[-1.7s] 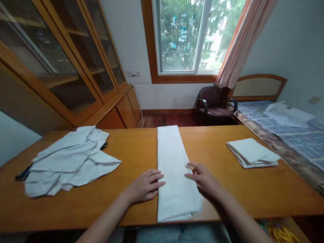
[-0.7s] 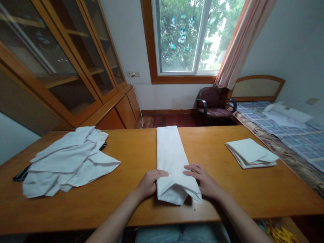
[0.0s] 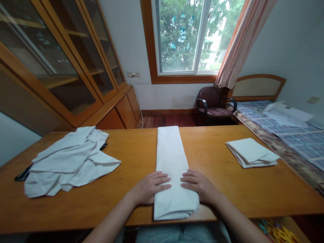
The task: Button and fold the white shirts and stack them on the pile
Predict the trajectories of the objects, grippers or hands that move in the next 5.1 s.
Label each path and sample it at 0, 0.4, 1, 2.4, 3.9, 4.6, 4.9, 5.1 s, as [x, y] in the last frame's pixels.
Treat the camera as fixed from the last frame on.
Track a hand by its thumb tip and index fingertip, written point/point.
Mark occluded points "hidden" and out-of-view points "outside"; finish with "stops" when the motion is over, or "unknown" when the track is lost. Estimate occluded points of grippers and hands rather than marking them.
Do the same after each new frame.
folded white shirt: [173, 173] [173, 161] [171, 159] [171, 158] [170, 158] [170, 157] [170, 159] [171, 160]
left hand: [162, 195]/[173, 188] [163, 174]/[164, 179] [163, 156]/[163, 163] [169, 172]/[172, 164] [150, 175]/[159, 164] [151, 180]/[159, 166] [154, 173]/[163, 165] [155, 173]/[164, 168]
right hand: [186, 193]/[179, 187] [185, 175]/[182, 176] [181, 161]/[179, 166] [183, 158]/[180, 154] [187, 189]/[181, 171] [188, 176]/[183, 173] [187, 177]/[181, 174] [186, 186]/[181, 170]

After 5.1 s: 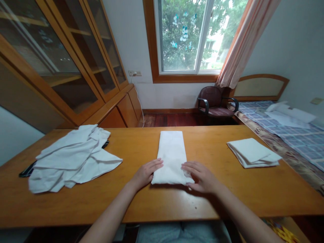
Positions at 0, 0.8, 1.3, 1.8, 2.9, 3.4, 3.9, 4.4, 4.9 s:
left hand: [156, 171]/[165, 166] [160, 172]/[167, 167] [162, 158]/[163, 161] [163, 161]/[163, 157] [161, 154]/[158, 154] [160, 152]/[155, 145] unknown
right hand: [188, 185]/[182, 169] [185, 177]/[180, 170] [185, 158]/[182, 156] [184, 161]/[182, 153] [183, 153]/[183, 148] [182, 150]/[183, 144] [182, 150]/[183, 145] [176, 152]/[173, 145] [177, 154]/[178, 145]

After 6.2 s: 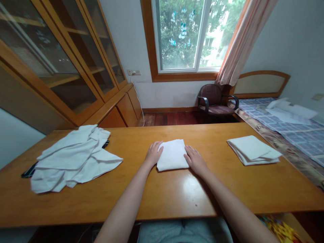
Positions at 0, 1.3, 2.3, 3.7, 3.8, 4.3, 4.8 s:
folded white shirt: [172, 155] [179, 154] [176, 153] [176, 157] [173, 158] [171, 159] [168, 158]
left hand: [162, 147]/[163, 142] [164, 160]/[166, 154] [167, 163]/[171, 156] [163, 158]/[161, 147] [163, 158]/[157, 145] [163, 158]/[154, 144] [158, 154]/[150, 143]
right hand: [185, 155]/[184, 148] [186, 153]/[187, 151] [183, 156]/[182, 149] [185, 153]/[186, 145] [184, 153]/[183, 146] [191, 150]/[191, 147] [180, 156]/[179, 154]

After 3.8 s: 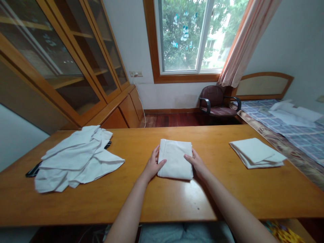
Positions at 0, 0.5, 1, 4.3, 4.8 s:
folded white shirt: [175, 159] [173, 161] [170, 160] [252, 146] [252, 147]
left hand: [165, 160]/[159, 146] [165, 160]/[156, 145] [160, 156]/[152, 144] [160, 157]/[162, 156] [160, 157]/[163, 157]
right hand: [186, 155]/[185, 148] [193, 152]/[193, 148] [182, 158]/[181, 155] [255, 158]/[260, 158] [251, 156]/[266, 163]

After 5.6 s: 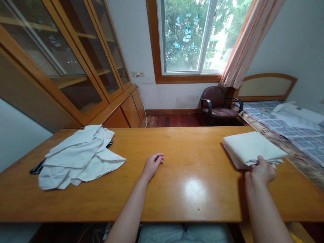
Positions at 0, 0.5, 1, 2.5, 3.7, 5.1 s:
crumpled white shirt: [77, 151] [77, 151] [77, 151] [77, 151] [102, 151] [168, 166]
left hand: [161, 157]/[164, 157] [161, 157]/[164, 157] [162, 158]/[164, 157] [133, 150]/[135, 148] [148, 146]/[148, 147] [164, 170]/[166, 158]

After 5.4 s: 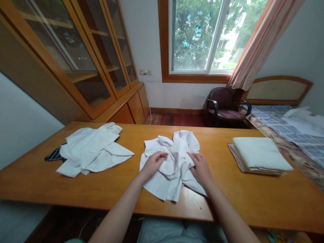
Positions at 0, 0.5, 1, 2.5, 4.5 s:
crumpled white shirt: [172, 164] [172, 163] [172, 163] [179, 164] [181, 165]
crumpled white shirt: [91, 150] [91, 149] [87, 144] [88, 149] [88, 149]
left hand: [163, 158]/[167, 155] [122, 154]/[120, 154] [92, 136]/[74, 133] [169, 166]/[171, 159] unknown
right hand: [193, 165]/[187, 153] [196, 164]/[190, 155] [196, 164]/[190, 155] [216, 157]/[215, 154] [229, 153]/[239, 143]

